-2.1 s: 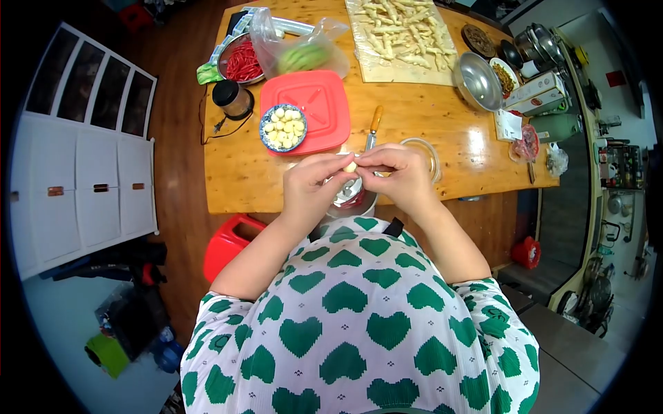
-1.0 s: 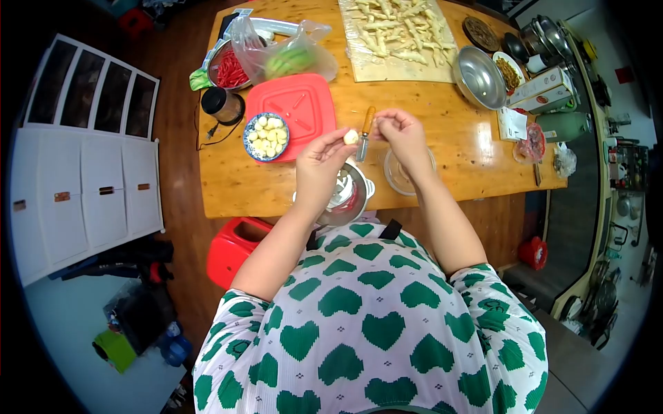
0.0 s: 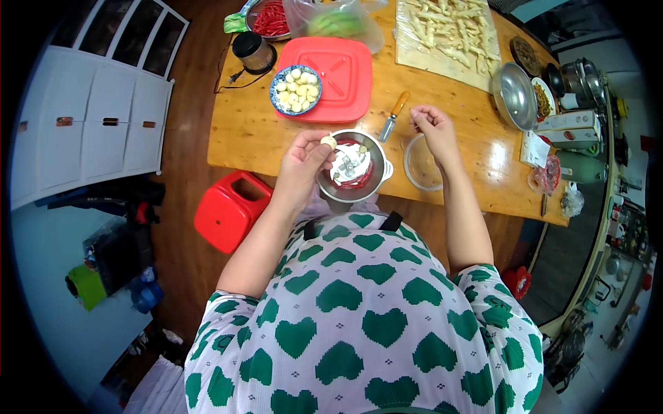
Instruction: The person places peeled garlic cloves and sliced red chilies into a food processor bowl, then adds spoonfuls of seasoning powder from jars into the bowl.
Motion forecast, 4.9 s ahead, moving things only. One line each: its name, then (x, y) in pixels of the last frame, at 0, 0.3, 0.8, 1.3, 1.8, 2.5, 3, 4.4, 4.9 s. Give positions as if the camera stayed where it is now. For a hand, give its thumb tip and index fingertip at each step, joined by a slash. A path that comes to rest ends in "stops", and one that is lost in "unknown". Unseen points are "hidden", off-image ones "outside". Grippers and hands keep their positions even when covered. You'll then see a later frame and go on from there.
single peeled garlic clove: (328, 142) (332, 158) hidden hidden hidden hidden hidden hidden hidden
small blue and white floral bowl: (296, 90) (296, 90) (296, 90) (300, 93) (332, 144) (333, 150) (324, 138) (354, 140) (409, 86)
pile of peeled garlic cloves: (296, 90) (296, 90) (296, 90) (301, 94) (333, 142) (345, 166) (333, 151) (344, 168) (344, 168)
left hand: (327, 146)/(327, 135) (330, 164)/(333, 150) (276, 129)/(273, 122) (284, 104)/(280, 94) (319, 159)/(322, 122) (324, 171)/(334, 133) (312, 151)/(312, 116) (337, 153)/(338, 121) (319, 138)/(325, 153)
right hand: (414, 113)/(408, 112) (408, 122)/(400, 117) (350, 108)/(350, 96) (319, 101)/(323, 80) (364, 147)/(355, 134) (372, 154)/(365, 147) (377, 152)/(371, 147) (371, 144)/(371, 126) (419, 100)/(418, 91)

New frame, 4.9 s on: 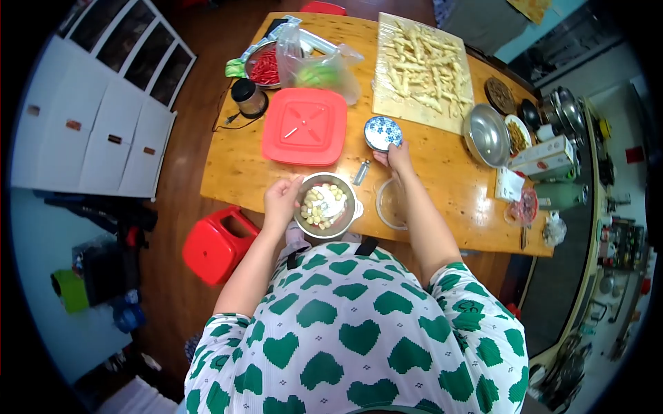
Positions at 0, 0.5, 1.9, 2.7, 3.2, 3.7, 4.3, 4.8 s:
small blue and white floral bowl: (382, 134) (367, 122) stops
metal colander of red chilies: (266, 66) (266, 66) (230, 40) (265, 218) (262, 212) (267, 204) (243, 190) (247, 193)
handful of red chilies: hidden hidden hidden hidden (264, 218) (277, 195) (320, 199) (316, 202)
left hand: (296, 178)/(300, 191) (249, 183)/(247, 200) (214, 59)/(219, 44) (234, 225)/(243, 202) (240, 224)/(245, 201) (244, 215)/(248, 194) (224, 206)/(224, 185) (225, 208)/(226, 186)
right hand: (390, 145)/(390, 138) (366, 135)/(368, 128) (284, 127)/(286, 118) (265, 247)/(246, 217) (269, 229)/(257, 209) (271, 206)/(269, 187) (316, 205)/(319, 192) (328, 209)/(316, 194)

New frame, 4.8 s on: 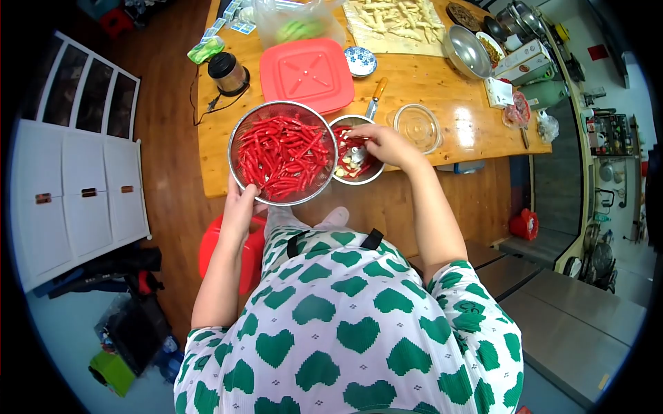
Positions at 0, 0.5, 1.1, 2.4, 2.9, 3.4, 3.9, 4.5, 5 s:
metal colander of red chilies: (283, 153) (313, 153) (312, 153) (278, 135) (281, 135) (314, 140) (320, 144) (297, 139) (268, 136)
handful of red chilies: hidden hidden (327, 156) (351, 152) (352, 153) hidden hidden hidden hidden
handful of red chilies: hidden hidden hidden hidden hidden hidden (317, 158) (347, 126) (348, 152)
left hand: (255, 186)/(244, 164) (285, 183)/(267, 150) (283, 182)/(274, 157) (251, 168)/(243, 150) (253, 170)/(244, 148) (285, 172)/(266, 142) (289, 174)/(278, 149) (270, 169)/(251, 143) (242, 170)/(233, 151)
right hand: (367, 146)/(349, 135) (334, 179)/(301, 137) (331, 166)/(321, 155) (366, 156)/(349, 141) (368, 122)/(359, 118) (330, 167)/(304, 137) (327, 167)/(306, 151) (347, 139)/(339, 117) (355, 161)/(346, 146)

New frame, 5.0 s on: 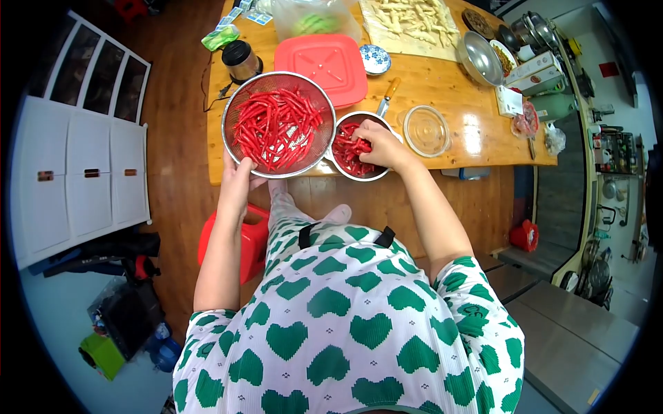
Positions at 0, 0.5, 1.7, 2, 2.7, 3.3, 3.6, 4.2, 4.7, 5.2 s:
metal colander of red chilies: (279, 125) (287, 126) (325, 134) (305, 130) (375, 81) (427, 82) (423, 69) stops
black and steel food processor motor: (241, 60) (241, 60) (241, 60) (241, 60) (241, 60) (241, 60) (241, 60) (238, 58) (233, 66) (216, 90)
left hand: (250, 157)/(243, 138) (256, 159)/(247, 137) (293, 164)/(280, 132) (274, 164)/(266, 142) (338, 98)/(312, 88) (272, 121)/(275, 115) (254, 110)/(258, 106) (240, 65)/(218, 42) (232, 69)/(219, 48) (210, 101)/(198, 67)
right hand: (364, 157)/(356, 141) (380, 145)/(365, 131) (337, 162)/(312, 136) (379, 112)/(373, 96) (413, 105)/(411, 91) (428, 102)/(436, 97) (420, 93)/(416, 99) (260, 92)/(258, 83) (234, 95)/(228, 86) (215, 149)/(216, 145)

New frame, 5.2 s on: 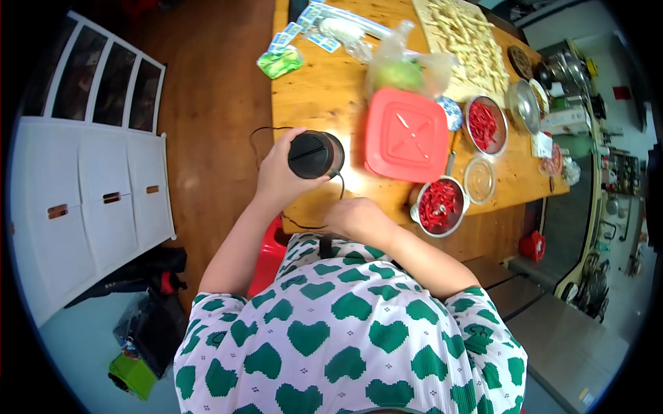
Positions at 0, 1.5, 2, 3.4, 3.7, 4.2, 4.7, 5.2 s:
black and steel food processor motor: (316, 155) (379, 200) stops
clear round food processor lid: (479, 180) (481, 182) (483, 212) (436, 205) (436, 204) (439, 203) (446, 207) (446, 207)
left hand: (322, 178)/(301, 132) (388, 213)/(377, 185) (425, 223)/(420, 202) (422, 223)/(407, 205) (417, 215)/(409, 201) (414, 206)/(410, 203) (417, 208)/(417, 205) (437, 236)/(426, 220)
right hand: (332, 231)/(331, 225) (474, 200)/(476, 194) (511, 230)/(507, 221) (466, 200)/(466, 191) (466, 203)/(468, 195) (461, 204)/(470, 193) (429, 217)/(441, 196) (432, 216)/(444, 191)

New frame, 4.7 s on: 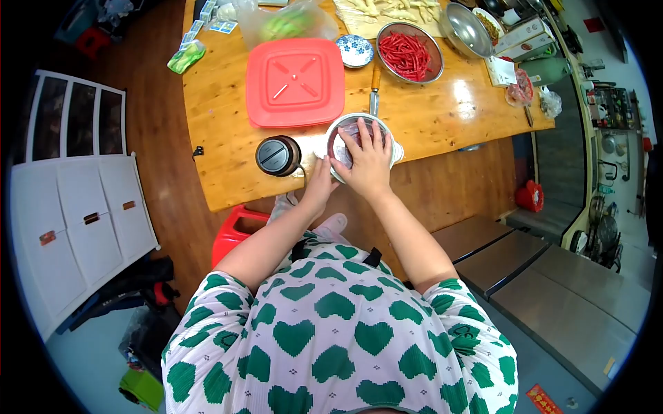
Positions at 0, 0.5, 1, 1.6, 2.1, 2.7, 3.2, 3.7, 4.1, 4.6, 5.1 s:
black and steel food processor motor: (278, 156) (278, 156) (278, 156) (278, 156) (278, 156) (278, 156) (271, 161) (324, 133) (351, 131) (345, 134) (345, 130)
clear round food processor lid: (359, 147) (356, 146) (353, 144) (350, 144) (353, 142) (341, 139) (331, 142) stops
steel food processor bowl with white handles: (359, 149) (356, 148) (353, 144) (350, 144) (353, 143) (342, 140) (332, 144) stops
square container with red lid: (295, 83) (295, 83) (256, 81) (231, 79) stops
left hand: (324, 156)/(333, 154) (329, 177)/(323, 163) (239, 116)/(220, 103) (273, 147)/(257, 102) (315, 160)/(325, 118) (261, 190)/(244, 135) (274, 187)/(258, 145) (242, 182)/(223, 130) (277, 165)/(270, 135) (331, 167)/(321, 109) (331, 169)/(321, 109)
right hand: (335, 161)/(340, 132) (336, 158)/(340, 124) (288, 104)/(297, 74) (350, 139)/(357, 108) (348, 174)/(359, 123) (342, 166)/(343, 112) (277, 178)/(252, 149) (330, 161)/(318, 101) (356, 154)/(353, 106) (363, 155)/(336, 116) (346, 152)/(348, 94)

